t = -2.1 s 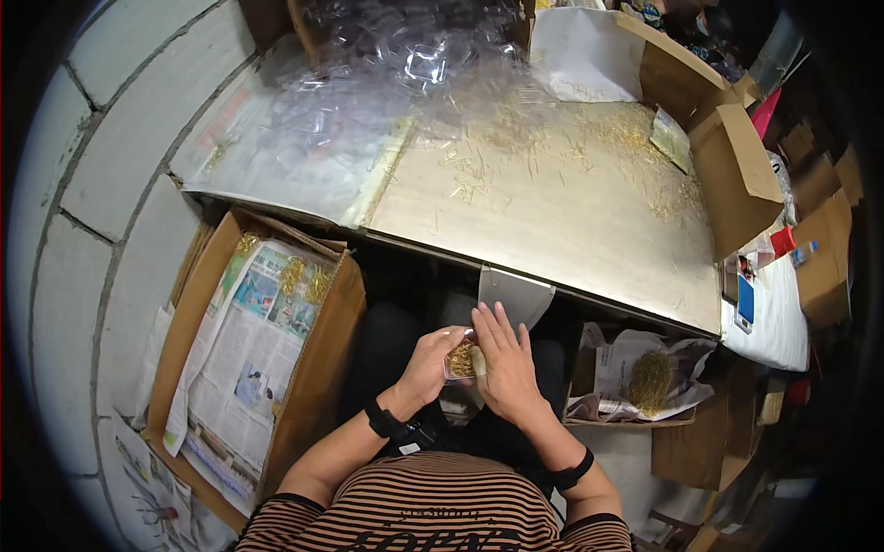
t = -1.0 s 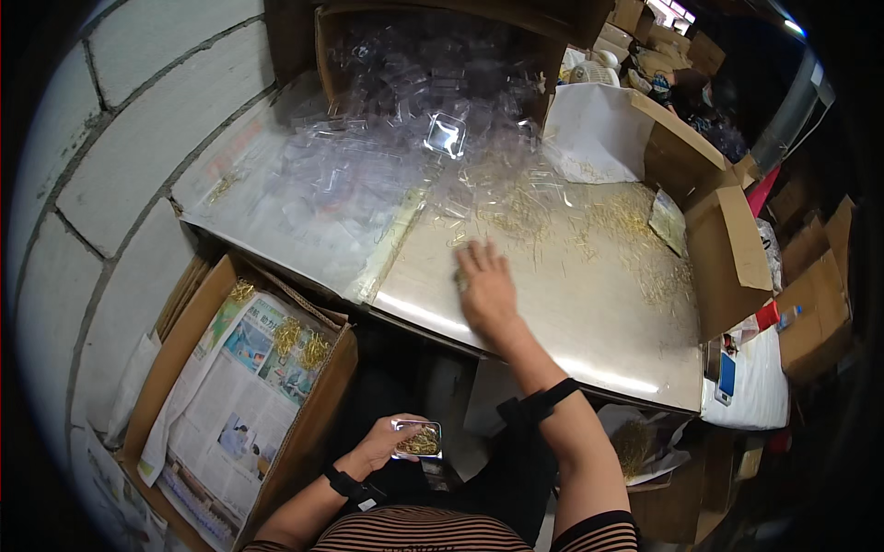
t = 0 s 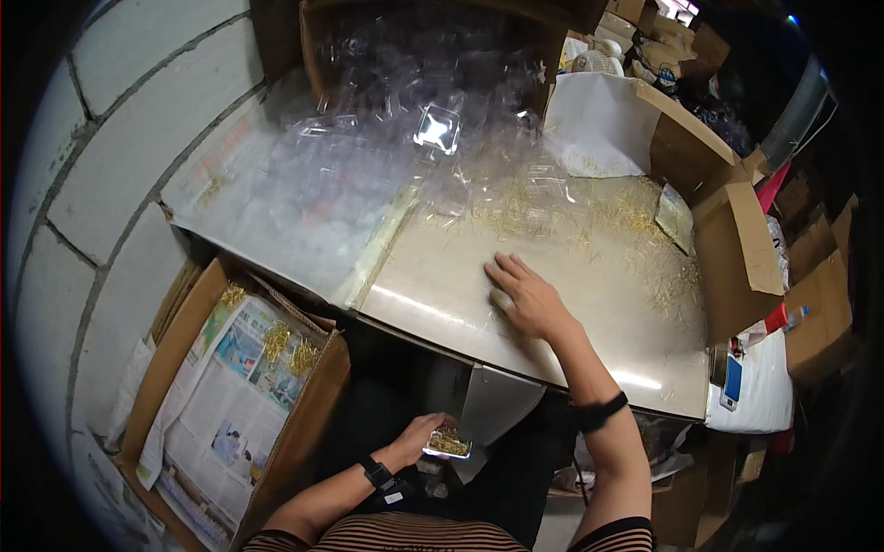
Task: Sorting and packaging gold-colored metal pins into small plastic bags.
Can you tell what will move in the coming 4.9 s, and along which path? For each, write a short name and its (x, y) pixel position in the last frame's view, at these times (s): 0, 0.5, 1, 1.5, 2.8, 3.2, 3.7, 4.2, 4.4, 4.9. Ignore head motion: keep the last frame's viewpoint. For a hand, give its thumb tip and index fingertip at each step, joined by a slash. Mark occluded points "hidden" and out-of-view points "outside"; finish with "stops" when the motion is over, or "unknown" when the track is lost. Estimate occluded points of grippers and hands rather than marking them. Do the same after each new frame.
clear plastic box of gold pins: (447, 444) (460, 444) (454, 445) (457, 446) (467, 470) (467, 467) (470, 449) (476, 457) (469, 449) (463, 445)
left hand: (443, 414)/(457, 425) (454, 412)/(468, 422) (448, 416)/(464, 426) (450, 415)/(463, 428) (466, 434)/(487, 439) (464, 441)/(480, 438) (456, 427)/(473, 425) (477, 452)/(484, 436) (456, 424)/(476, 424) (453, 420)/(471, 420)
right hand: (502, 292)/(498, 265) (488, 338)/(501, 310) (501, 440)/(501, 424) (472, 389)/(476, 379) (480, 469)/(481, 454) (479, 472)/(490, 441) (509, 466)/(517, 442) (493, 443)/(500, 434) (496, 451)/(515, 426) (470, 462)/(484, 426)

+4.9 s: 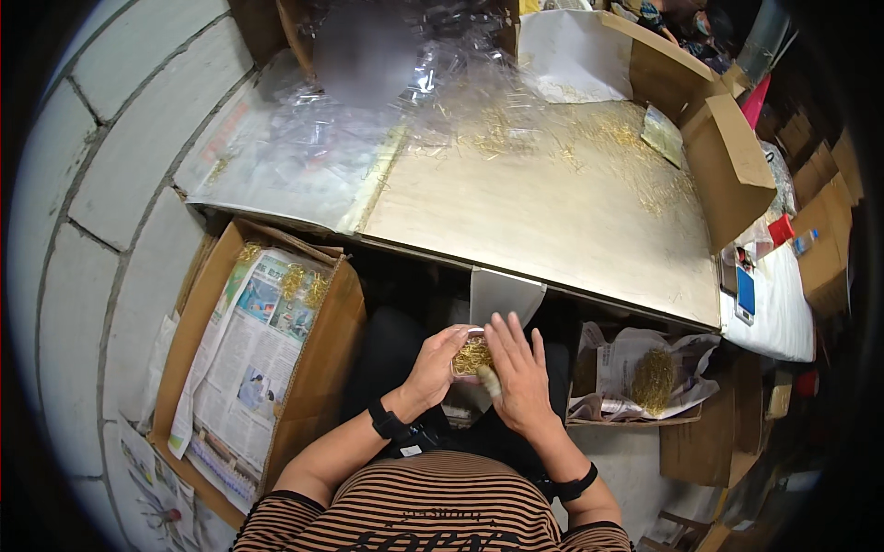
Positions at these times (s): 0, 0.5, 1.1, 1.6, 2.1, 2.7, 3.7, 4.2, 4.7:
clear plastic box of gold pins: (474, 355) (395, 329) (289, 304) (257, 271) (272, 273) stops
clear plastic box of gold pins: (250, 253) (250, 253) (250, 253) (250, 253) (250, 253) (250, 253) (250, 253) (252, 273) (244, 271)
left hand: (463, 331)/(481, 332) (388, 302)/(410, 303) (294, 284)/(312, 279) (252, 271)/(261, 266) (264, 283)/(264, 278) (267, 271)/(270, 278) (253, 291)/(259, 299) stops
right hand: (483, 374)/(491, 331) (416, 369)/(402, 328) (321, 337)/(296, 299) (347, 322)/(331, 295) (355, 315)/(334, 296) (358, 319)/(327, 292) (274, 253)/(275, 239) (265, 267)/(266, 245) (260, 278)/(255, 250)

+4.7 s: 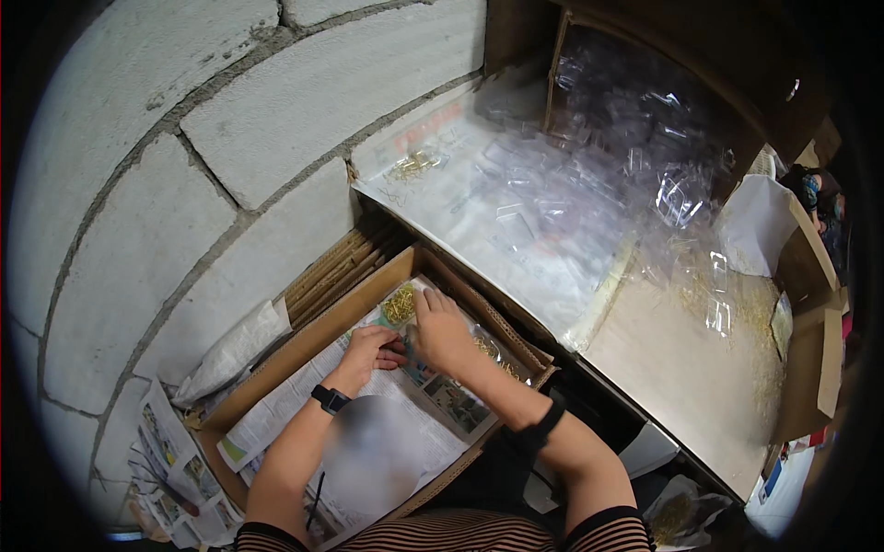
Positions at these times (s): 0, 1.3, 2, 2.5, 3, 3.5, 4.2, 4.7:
clear plastic box of gold pins: (401, 305) (397, 305) (405, 300) (407, 300) (410, 299) (413, 299) (420, 294) (420, 294)
left hand: (394, 332)/(398, 337) (388, 331)/(396, 339) (389, 326)/(389, 327) (433, 294)/(441, 285) (423, 302)/(432, 294) (398, 299)/(403, 285) (412, 310)/(414, 315) (407, 290)/(408, 298)
right hand: (419, 323)/(425, 289) (406, 329)/(420, 290) (489, 461)/(478, 432) (520, 468)/(514, 444) (516, 469)/(510, 447) (521, 469)/(515, 448) (529, 480)/(527, 460) (587, 497)/(588, 474)

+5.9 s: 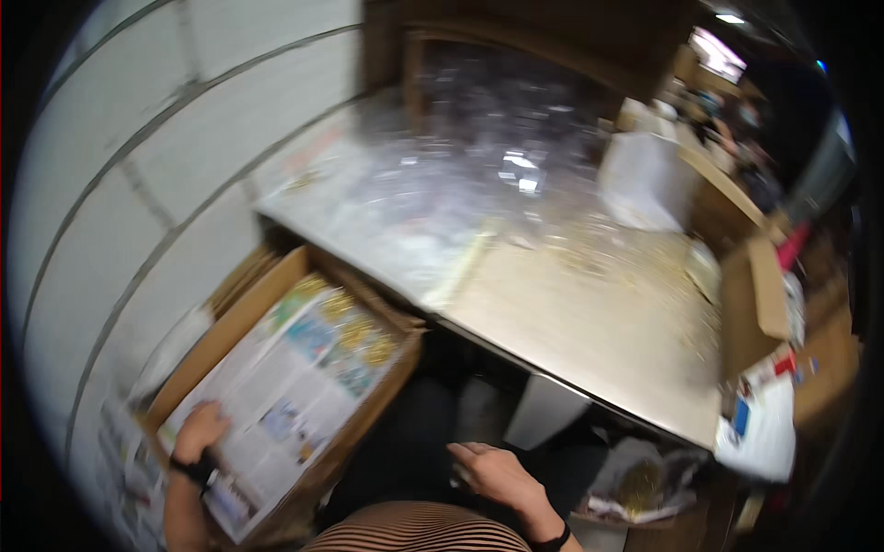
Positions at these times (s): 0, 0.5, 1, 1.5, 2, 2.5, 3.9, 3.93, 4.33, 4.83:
empty clear plastic box: hidden hidden (605, 293) (549, 299) hidden hidden (488, 436) (490, 438) (492, 448) (493, 450)
left hand: (235, 419)/(224, 394) (525, 290)/(525, 284) (600, 306)/(607, 273) (556, 307)/(562, 278) (522, 300)/(527, 295) (462, 494)/(462, 498) (492, 418)/(499, 430) (493, 418)/(500, 431) (495, 425)/(503, 438) (498, 424)/(504, 435)
right hand: (467, 468)/(462, 446) (647, 311)/(649, 299) (612, 330)/(624, 307) (625, 342)/(628, 318) (615, 342)/(623, 320) (618, 336)/(630, 317) (604, 335)/(618, 316) (604, 335)/(617, 316) (606, 341)/(620, 320) (621, 329)/(639, 314)

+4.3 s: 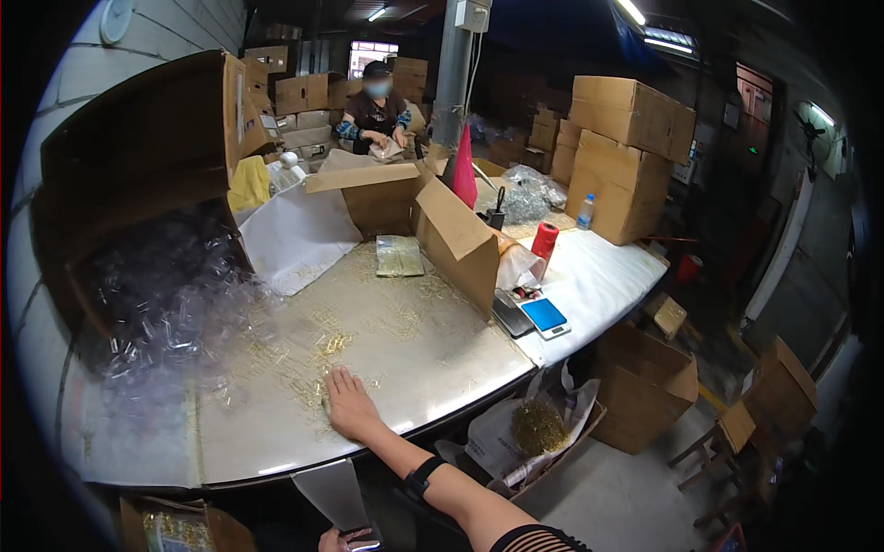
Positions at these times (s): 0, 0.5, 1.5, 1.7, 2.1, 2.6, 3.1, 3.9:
empty clear plastic box: (359, 538) (359, 539) (367, 543) (359, 551) (294, 527) (240, 405) hidden hidden
left hand: (336, 524)/(359, 524) (334, 523)/(355, 523) (348, 530)/(370, 535) (334, 540)/(354, 549) (263, 516)/(278, 521) (252, 430)/(233, 410) (252, 466)/(247, 456) (239, 466)/(239, 456)
right hand: (335, 400)/(331, 374) (341, 379)/(346, 353) (350, 393)/(349, 362) (349, 392)/(348, 360) (405, 388)/(407, 362) (424, 377)/(430, 358) (434, 391)/(439, 369) (429, 417)/(430, 388)

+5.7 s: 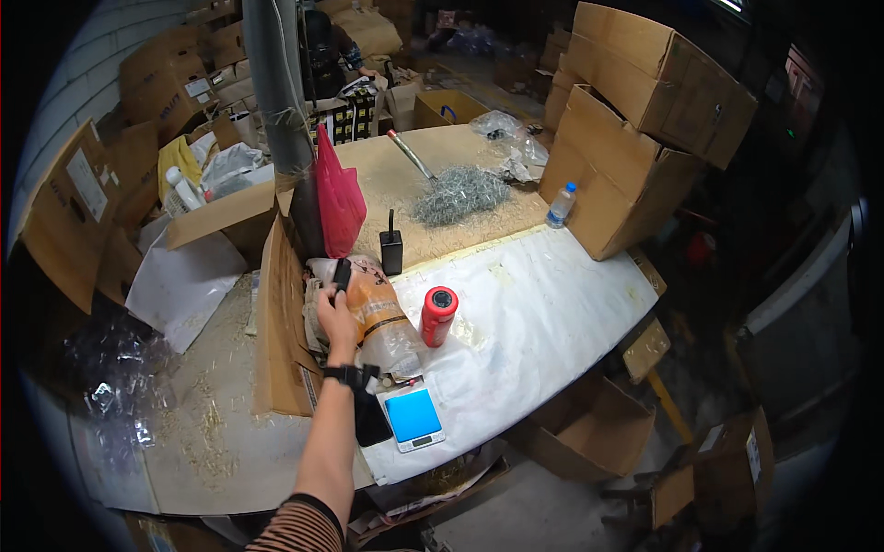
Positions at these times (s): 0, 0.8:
black glasses case: (341, 276) outside
left hand: (345, 296)/(343, 294) outside

